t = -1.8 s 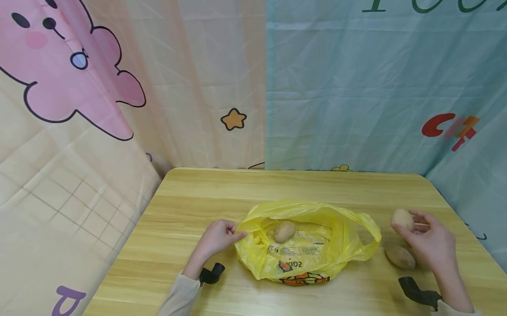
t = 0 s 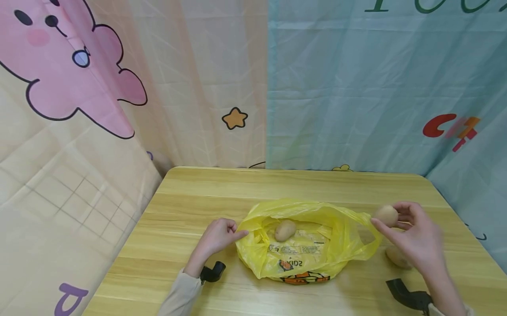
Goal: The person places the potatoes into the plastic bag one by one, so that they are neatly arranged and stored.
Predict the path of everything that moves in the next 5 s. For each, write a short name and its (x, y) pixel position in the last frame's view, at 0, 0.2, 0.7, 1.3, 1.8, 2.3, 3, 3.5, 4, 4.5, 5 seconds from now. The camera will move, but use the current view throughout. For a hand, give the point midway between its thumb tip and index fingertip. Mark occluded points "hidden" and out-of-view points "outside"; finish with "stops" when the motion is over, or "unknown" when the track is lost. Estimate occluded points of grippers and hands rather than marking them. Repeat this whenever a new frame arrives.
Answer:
light brown potato: (386, 216) (381, 217) (365, 217) (340, 220) (327, 224) (319, 226) (313, 227) stops
right hand: (383, 215) (379, 216) (362, 216) (336, 220) (322, 225) (314, 228) (308, 229) (307, 228) stops

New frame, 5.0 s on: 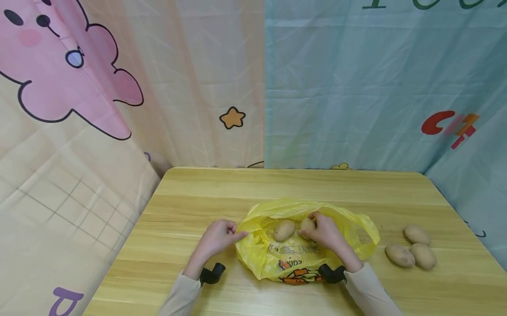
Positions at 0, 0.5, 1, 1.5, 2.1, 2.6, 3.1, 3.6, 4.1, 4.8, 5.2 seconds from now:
right hand: (304, 226) (304, 225) (304, 225) (305, 226) (308, 227) (309, 228) (311, 228) (314, 227) (318, 226) (326, 223) (332, 220)

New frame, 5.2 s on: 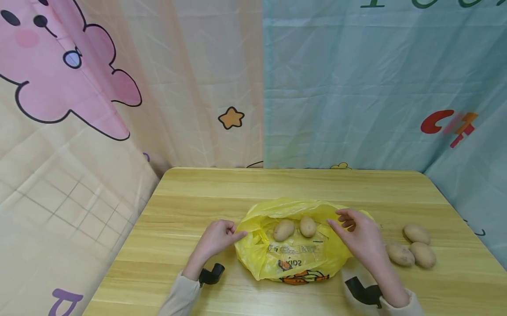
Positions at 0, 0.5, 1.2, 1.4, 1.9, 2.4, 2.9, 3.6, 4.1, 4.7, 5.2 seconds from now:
right hand: (331, 220) (341, 216) (358, 213) (363, 212) (375, 212) (386, 216) (398, 220) (410, 227) (415, 227) stops

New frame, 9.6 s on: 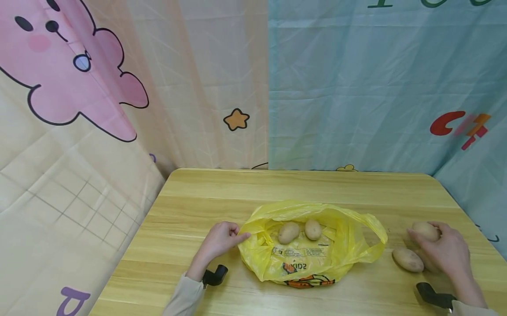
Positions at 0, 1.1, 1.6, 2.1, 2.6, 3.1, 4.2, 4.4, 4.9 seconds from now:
light brown potato: (425, 232) (418, 223) (413, 222) (409, 221) (405, 221) (400, 221) (372, 221) (365, 222) (350, 224)
right hand: (424, 228) (413, 217) (407, 219) (401, 219) (398, 219) (392, 220) (364, 223) (358, 224) (344, 226)

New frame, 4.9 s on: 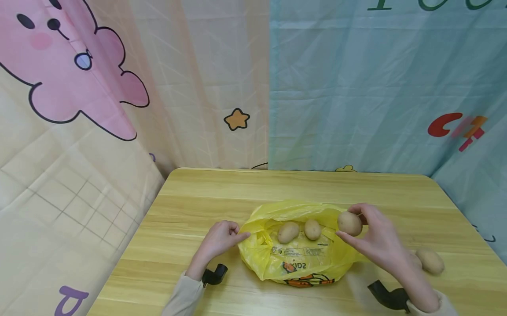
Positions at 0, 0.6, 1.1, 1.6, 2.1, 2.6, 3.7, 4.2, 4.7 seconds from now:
light brown potato: (350, 224) (337, 226) (330, 230) stops
right hand: (344, 226) (330, 228) (323, 232) stops

